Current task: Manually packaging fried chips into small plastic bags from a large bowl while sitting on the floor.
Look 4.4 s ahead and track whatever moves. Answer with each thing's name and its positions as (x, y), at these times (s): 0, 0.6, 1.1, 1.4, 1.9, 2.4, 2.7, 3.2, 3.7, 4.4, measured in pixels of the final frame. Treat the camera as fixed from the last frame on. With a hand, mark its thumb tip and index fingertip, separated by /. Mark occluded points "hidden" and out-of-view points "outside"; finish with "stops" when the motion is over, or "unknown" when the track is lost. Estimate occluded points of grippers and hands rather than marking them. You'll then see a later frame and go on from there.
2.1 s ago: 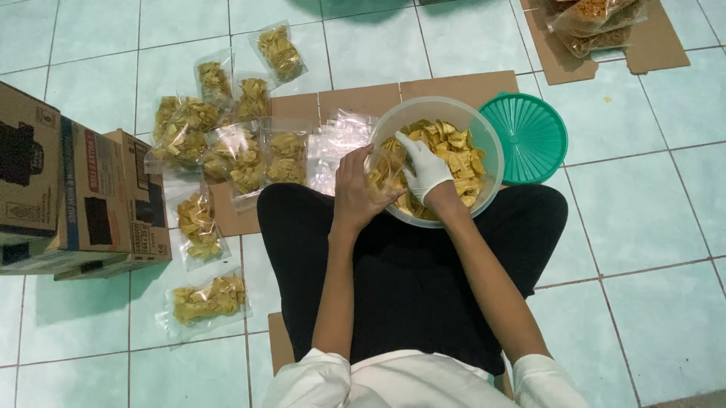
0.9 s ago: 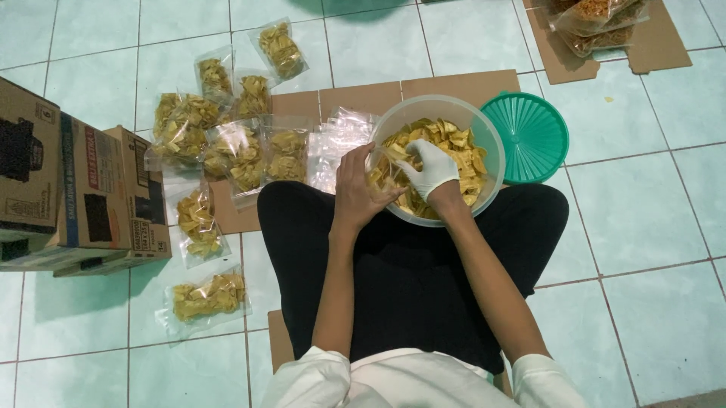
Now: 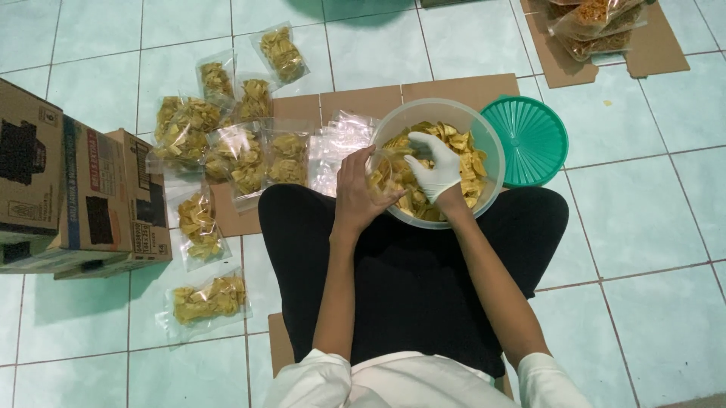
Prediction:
right hand: (406, 156)/(410, 135) (398, 166)/(402, 152) (391, 173)/(386, 164) (388, 181)/(386, 177) (416, 142)/(403, 138) (400, 179)/(402, 170) (405, 171)/(404, 168) (399, 195)/(389, 169) (401, 176)/(398, 163) (411, 148)/(412, 140)

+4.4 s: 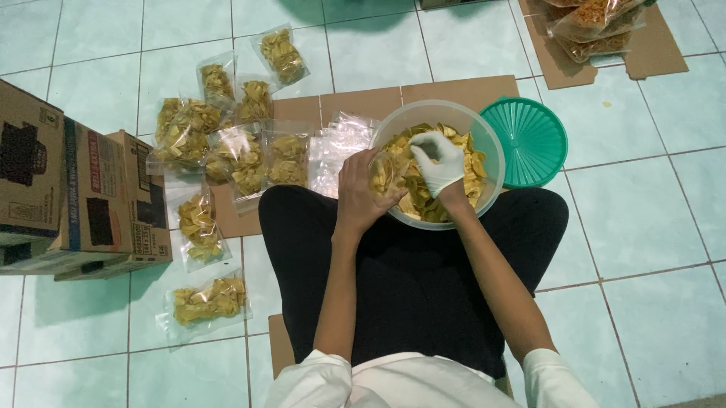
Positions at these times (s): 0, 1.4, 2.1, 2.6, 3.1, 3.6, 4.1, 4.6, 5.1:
clear plastic bag of chips: (386, 173) (362, 175) (394, 162) (392, 165) (394, 168) (394, 179) (398, 184) (396, 172) (397, 170)
left hand: (409, 192)/(378, 148) (391, 183)/(368, 149) (384, 188)/(324, 134) (339, 162)/(333, 150) (345, 166)/(343, 153) (349, 168)/(346, 155) stops
right hand: (413, 148)/(414, 141) (381, 189)/(377, 170) (416, 190)/(418, 155) (422, 204)/(433, 150) (414, 195)/(427, 151) (415, 214)/(408, 185) (417, 219)/(413, 180) (415, 203)/(411, 183) (415, 200)/(419, 156)

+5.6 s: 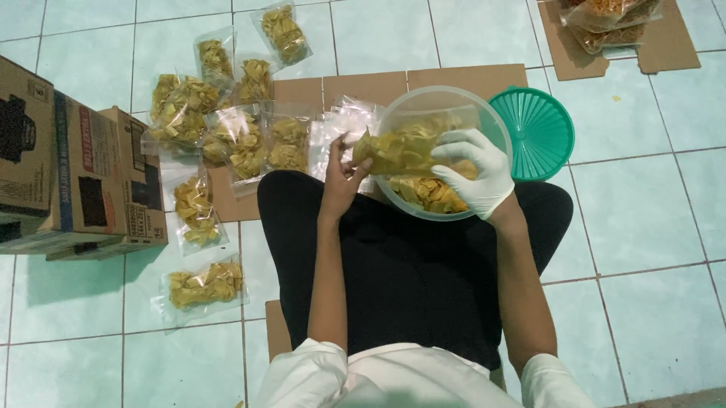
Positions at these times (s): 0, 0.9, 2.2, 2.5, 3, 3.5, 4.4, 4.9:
clear plastic bag of chips: (411, 146) (367, 164) (366, 161) (370, 163) (374, 167) (380, 169) (375, 163) (367, 163)
left hand: (372, 160)/(350, 133) (399, 191)/(351, 129) (389, 180)/(346, 128) (396, 164)/(346, 128) (405, 166)/(364, 135) (406, 171)/(375, 135) (403, 172)/(358, 126) (398, 181)/(357, 131)
right hand: (428, 168)/(431, 150) (372, 197)/(367, 152) (365, 193)/(369, 161) (389, 157)/(380, 147) (371, 164)/(376, 156) (380, 180)/(379, 174) (397, 149)/(380, 147) (417, 178)/(424, 166)

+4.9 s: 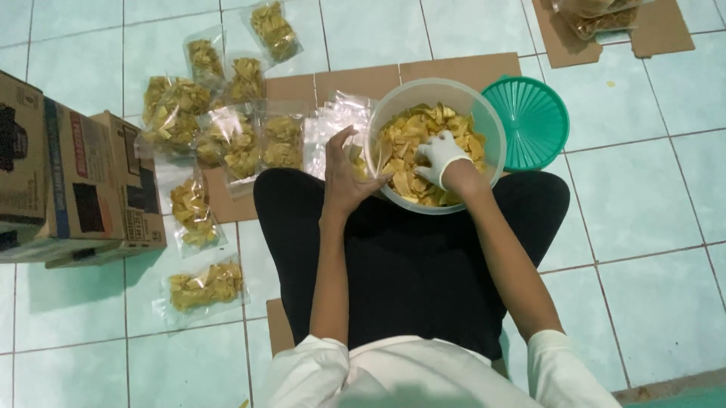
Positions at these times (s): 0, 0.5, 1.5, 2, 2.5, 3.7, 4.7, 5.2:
clear plastic bag of chips: (363, 160) (369, 160) (371, 164) (366, 160) (366, 162) (378, 156) (374, 152) (372, 148)
left hand: (395, 177)/(352, 128) (398, 187)/(362, 132) (398, 179)/(359, 133) (395, 177)/(358, 132) (395, 176)/(359, 134) (402, 176)/(368, 131) (401, 174)/(366, 126) (401, 167)/(365, 113)
right hand: (415, 173)/(422, 161) (437, 146)/(431, 125) (388, 153)/(381, 142) (387, 154)/(392, 134) (398, 149)/(404, 139) (436, 119)/(434, 112) (415, 119)/(407, 121) (416, 95)/(407, 91)

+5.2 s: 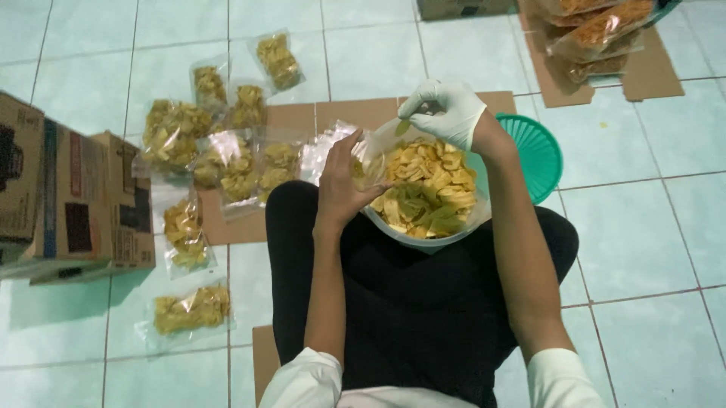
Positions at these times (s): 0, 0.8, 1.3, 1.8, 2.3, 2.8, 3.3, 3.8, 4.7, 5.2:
right hand: (413, 117)/(404, 112) (412, 160)/(409, 144) (414, 167)/(413, 162) (414, 155)/(409, 153) (403, 131)/(403, 119) (403, 131)/(394, 125) (414, 176)/(408, 165) (415, 168)/(412, 164) (403, 132)/(402, 122) (386, 149)/(381, 138)

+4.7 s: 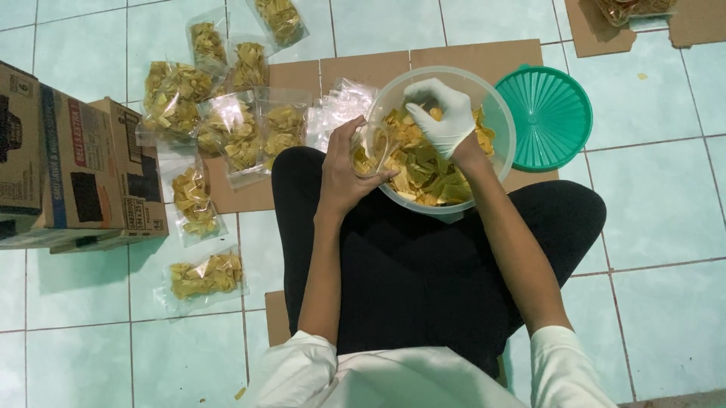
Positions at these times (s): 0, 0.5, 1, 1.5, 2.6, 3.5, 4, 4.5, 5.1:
right hand: (408, 104)/(405, 93) (386, 125)/(379, 113) (431, 153)/(436, 129) (417, 137)/(419, 111) (382, 141)/(374, 125) (426, 120)/(393, 112) (460, 138)/(463, 114) (445, 154)/(443, 134) (409, 117)/(414, 105)

